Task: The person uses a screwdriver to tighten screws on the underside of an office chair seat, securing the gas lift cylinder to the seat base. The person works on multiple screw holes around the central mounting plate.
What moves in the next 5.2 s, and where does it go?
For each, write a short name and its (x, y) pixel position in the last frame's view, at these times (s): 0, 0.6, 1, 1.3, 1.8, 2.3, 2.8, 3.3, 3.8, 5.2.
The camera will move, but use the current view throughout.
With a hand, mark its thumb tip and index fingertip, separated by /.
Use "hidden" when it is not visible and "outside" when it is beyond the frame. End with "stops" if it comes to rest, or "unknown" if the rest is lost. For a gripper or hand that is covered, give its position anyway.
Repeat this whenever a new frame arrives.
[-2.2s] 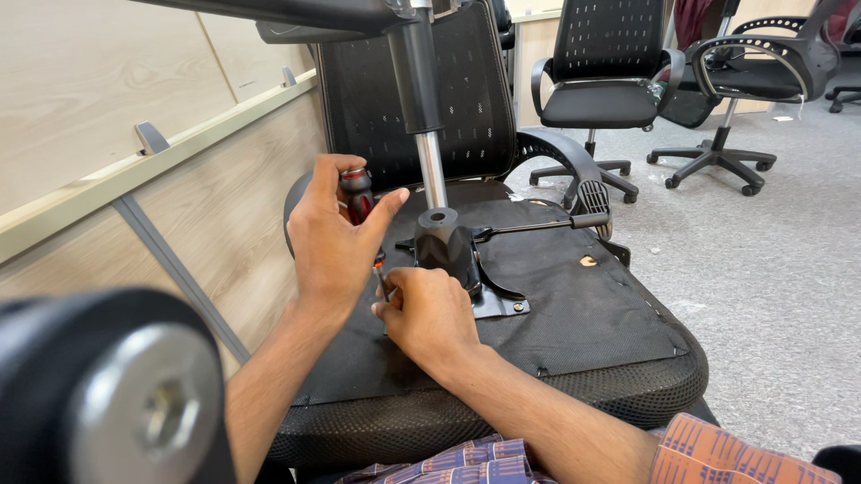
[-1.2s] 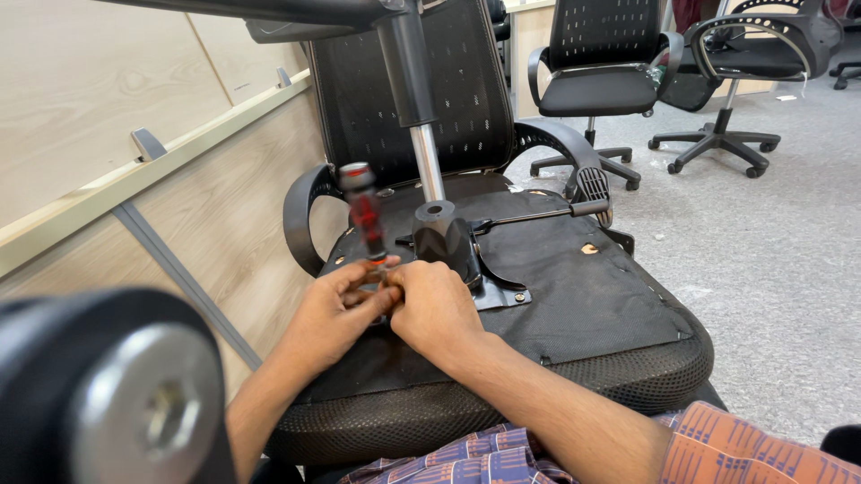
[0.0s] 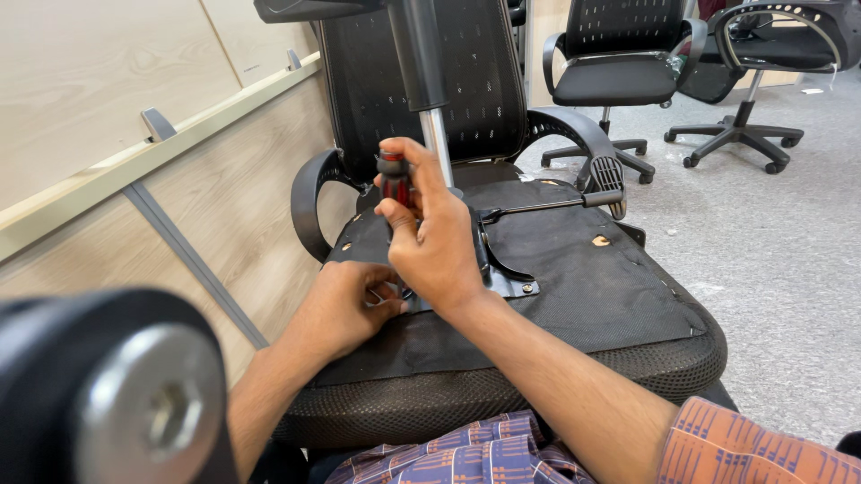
red and black screwdriver: (397, 199) (366, 209) (371, 206) (357, 209) (370, 217) (379, 197) (386, 192) (382, 189) (368, 213) (361, 208)
left hand: (403, 308)/(406, 284) (402, 306)/(400, 295) (404, 305)/(400, 296) (405, 308)/(400, 302) (399, 309)/(393, 300) (405, 304)/(388, 306) (403, 303)/(390, 298) (409, 301)/(390, 299) (404, 303)/(385, 301) (401, 304)/(385, 295)
right hand: (385, 203)/(384, 145) (350, 199)/(339, 162) (335, 179)/(346, 161) (344, 173)/(329, 161) (343, 171)/(345, 161) (333, 157)/(342, 159) (343, 165)/(355, 152) (344, 166)/(354, 153) (358, 157)/(342, 149) (311, 198)/(322, 176)

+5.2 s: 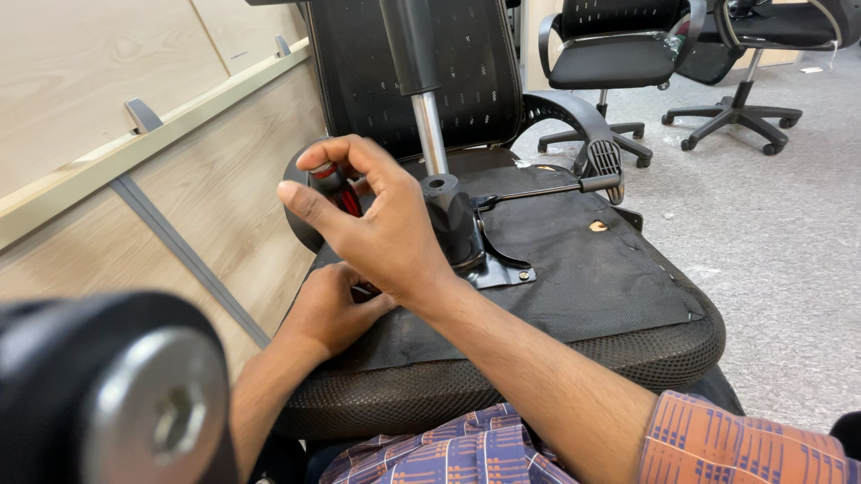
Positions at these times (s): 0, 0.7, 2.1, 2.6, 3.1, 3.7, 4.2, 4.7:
red and black screwdriver: (348, 204) (367, 215) (347, 205) (376, 189) (334, 212) (407, 203) (506, 166) (519, 176)
left hand: (393, 301)/(377, 292) (403, 300)/(383, 300) (401, 303)/(383, 305) (405, 301)/(388, 299) (399, 300)/(386, 295) (413, 293)/(391, 288) (499, 264)/(495, 243) (528, 261)/(525, 254)
right hand: (295, 194)/(307, 172) (357, 150)/(336, 144) (329, 164)/(310, 157) (332, 165)/(343, 152) (322, 173)/(306, 169) (425, 105)/(415, 133) (507, 55)/(495, 96) (506, 70)/(497, 101)

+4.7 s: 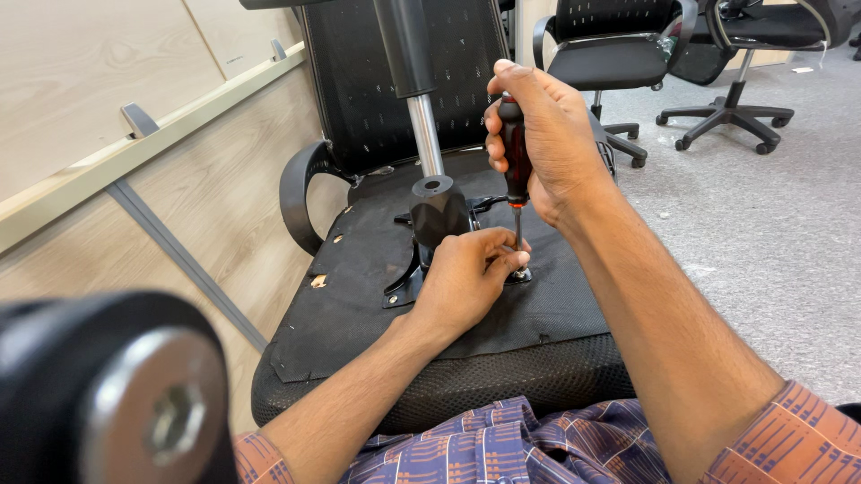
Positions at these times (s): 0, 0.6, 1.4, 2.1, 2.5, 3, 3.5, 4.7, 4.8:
red and black screwdriver: (517, 172) (519, 175) (507, 184) (523, 194) (509, 219) (535, 213) (538, 200) (517, 193) (519, 189)
left hand: (526, 257)/(523, 251) (524, 259)/(524, 249) (524, 264)/(517, 264) (525, 271)/(521, 260) (521, 279)/(513, 268) (520, 276)/(520, 263) stops
right hand: (503, 67)/(494, 98) (508, 68)/(490, 95) (495, 90)/(483, 109) (532, 115)/(494, 139) (487, 172)/(488, 167) (550, 148)/(526, 163) (563, 128)/(530, 129) (516, 89)/(493, 126) (520, 101)/(508, 123)

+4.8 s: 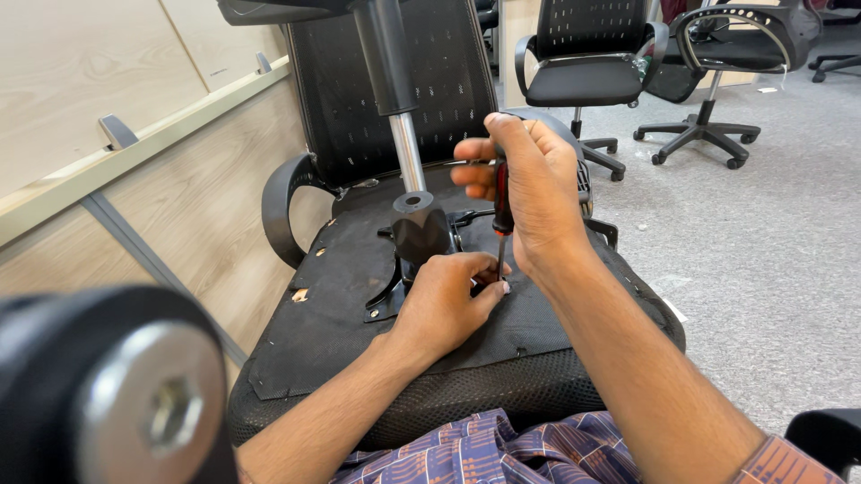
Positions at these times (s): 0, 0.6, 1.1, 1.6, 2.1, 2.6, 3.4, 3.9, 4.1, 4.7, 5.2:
right hand: (503, 122)/(492, 143) (508, 110)/(505, 136) (501, 119)/(499, 147) (517, 110)/(493, 138) (512, 122)/(479, 139) (497, 133)/(471, 142) (465, 152)/(479, 152) (475, 157)/(488, 155) (502, 149)/(459, 162) (491, 151)/(463, 174) (503, 147)/(469, 178)

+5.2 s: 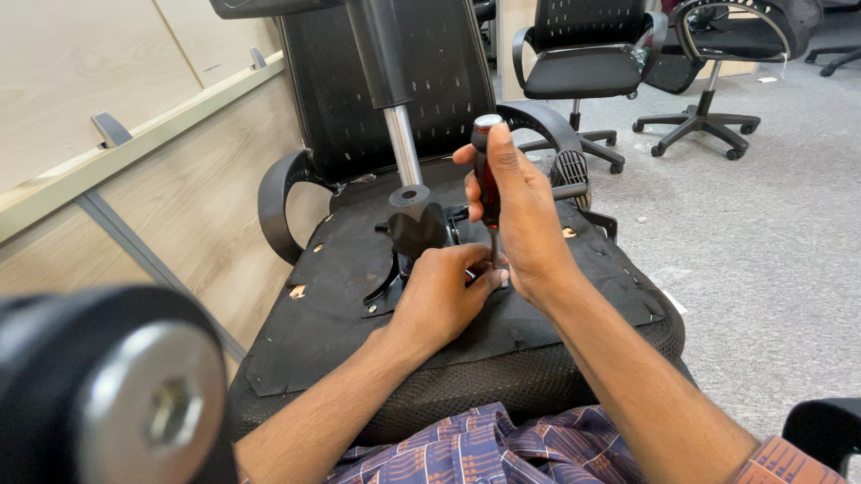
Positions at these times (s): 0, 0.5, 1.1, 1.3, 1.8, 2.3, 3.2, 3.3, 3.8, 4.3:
left hand: (502, 276)/(497, 263) (503, 272)/(500, 264) (508, 271)/(498, 270) (505, 270)/(494, 273) (503, 269)/(491, 270) (492, 275)/(498, 263) (483, 274)/(495, 271) (483, 274)/(496, 269) (488, 274)/(496, 266) (480, 277)/(496, 268)
right hand: (497, 139)/(463, 171) (504, 138)/(468, 172) (489, 137)/(463, 170) (474, 149)/(475, 169) (465, 202)/(470, 185) (467, 225)/(479, 217) (472, 214)/(470, 195) (475, 215)/(471, 205) (474, 215)/(471, 196) (471, 223)/(474, 218)

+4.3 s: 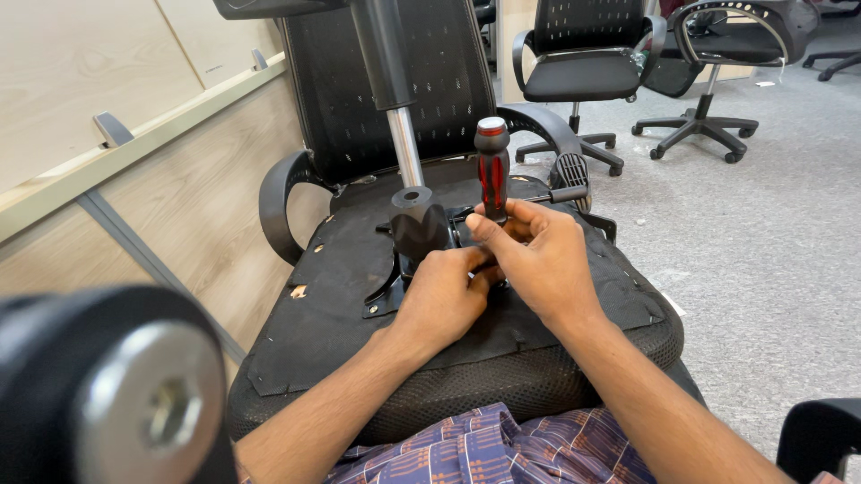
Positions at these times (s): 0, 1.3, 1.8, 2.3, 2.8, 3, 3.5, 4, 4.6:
red and black screwdriver: (494, 191) (497, 187) (470, 192) (486, 185) (478, 184) (497, 184) (480, 183) (494, 187) (485, 183)
left hand: (483, 279)/(499, 270) (500, 282)/(486, 283) (499, 282)/(484, 281) (499, 280)/(486, 279) (505, 280)/(486, 288) (505, 282)/(483, 286) (488, 276)/(489, 267) (499, 282)/(493, 276) (500, 278)/(489, 273)
right hand: (474, 224)/(477, 220) (487, 214)/(484, 196) (468, 224)/(468, 213) (470, 214)/(496, 201) (481, 205)/(475, 203) (482, 207)/(489, 210) (463, 219)/(474, 188) (483, 218)/(473, 209) (479, 211)/(489, 201)

